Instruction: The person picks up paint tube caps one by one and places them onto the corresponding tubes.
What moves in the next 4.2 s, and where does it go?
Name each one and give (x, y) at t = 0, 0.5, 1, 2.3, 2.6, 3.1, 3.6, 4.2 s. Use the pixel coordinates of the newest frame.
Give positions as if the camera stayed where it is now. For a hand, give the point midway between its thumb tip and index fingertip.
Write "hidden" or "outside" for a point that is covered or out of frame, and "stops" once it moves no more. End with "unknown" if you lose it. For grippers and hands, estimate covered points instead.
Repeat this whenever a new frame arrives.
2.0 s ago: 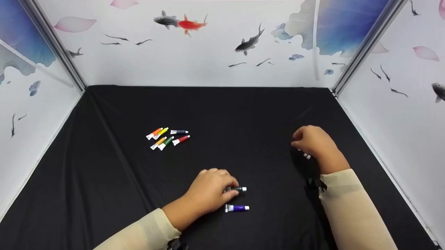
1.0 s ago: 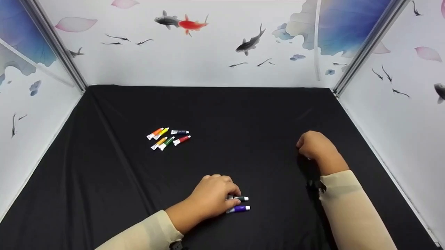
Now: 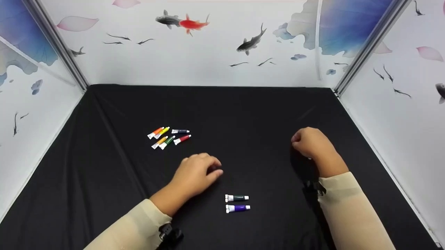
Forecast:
red paint tube: (182, 140) (182, 140) hidden (187, 138) (194, 136) (209, 138) (223, 141) (234, 146)
left hand: (224, 169) (209, 153) (195, 141) (192, 138) (199, 137) (214, 139) (228, 141) (238, 147)
right hand: (297, 145) (289, 142) (280, 146) (266, 146) (263, 145) (261, 147) (260, 148) (257, 150)

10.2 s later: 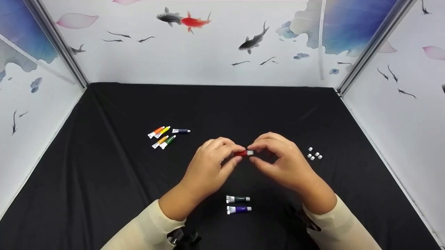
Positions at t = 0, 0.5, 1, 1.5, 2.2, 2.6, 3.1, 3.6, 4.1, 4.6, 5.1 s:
red paint tube: (241, 153) (241, 153) (240, 153) (240, 154) (240, 154) (241, 159) (240, 172) (240, 180) (239, 186) (240, 188) (240, 191)
small white cap: (250, 153) (250, 153) (250, 152) (249, 153) (249, 153) (250, 158) (249, 172) (248, 180) (248, 186) (248, 188) (248, 190)
left hand: (246, 155) (246, 154) (246, 155) (246, 155) (245, 155) (246, 161) (246, 173) (245, 180) (245, 187) (245, 190) (245, 192)
right hand: (252, 155) (252, 154) (252, 155) (252, 155) (260, 148) (275, 136) (297, 133) (306, 138) (309, 144) (309, 149) (310, 151)

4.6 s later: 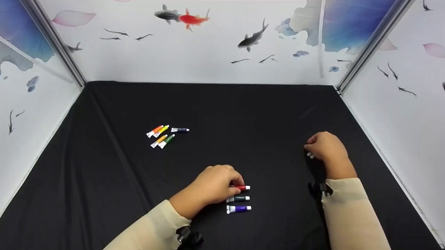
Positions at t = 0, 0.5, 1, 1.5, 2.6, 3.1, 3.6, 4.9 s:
navy blue paint tube: (180, 130) (180, 130) (180, 130) (180, 130) hidden (182, 130) (182, 130) (208, 134)
left hand: (244, 189) (245, 191) (245, 188) (237, 174) (197, 136) (189, 129) (189, 130) (216, 134)
right hand: (309, 147) (310, 150) (309, 148) (306, 143) (289, 138) (285, 140) (282, 141) (268, 146)

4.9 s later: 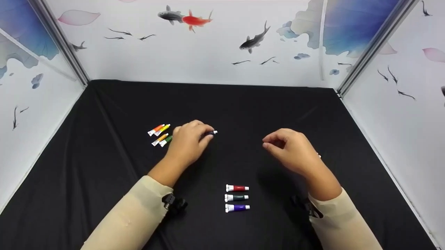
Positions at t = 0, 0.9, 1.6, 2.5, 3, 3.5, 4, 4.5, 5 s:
navy blue paint tube: (209, 133) (227, 143) (235, 151) (236, 155) stops
small white cap: hidden (257, 146) (253, 151) (247, 154) stops
left hand: (216, 134) (235, 144) (242, 152) (246, 156) stops
right hand: (268, 146) (259, 148) (255, 152) (251, 156) (249, 156) (250, 156) (251, 157) (254, 159) (254, 159)

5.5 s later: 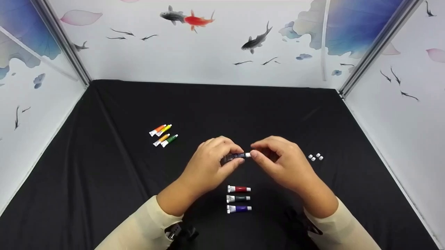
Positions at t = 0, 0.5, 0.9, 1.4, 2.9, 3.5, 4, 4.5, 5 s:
navy blue paint tube: (237, 156) (237, 155) (237, 156) (237, 156) (236, 158) (240, 156) (241, 155) (241, 157) (240, 165)
small white cap: (248, 155) (248, 154) (249, 155) (249, 155) (247, 158) (252, 153) (253, 154) (253, 156) (251, 164)
left hand: (246, 157) (245, 156) (246, 157) (247, 157) (247, 159) (247, 158) (246, 157) (247, 159) (245, 166)
right hand: (255, 153) (252, 154) (251, 156) (251, 157) (252, 160) (256, 157) (262, 150) (280, 137) (292, 136)

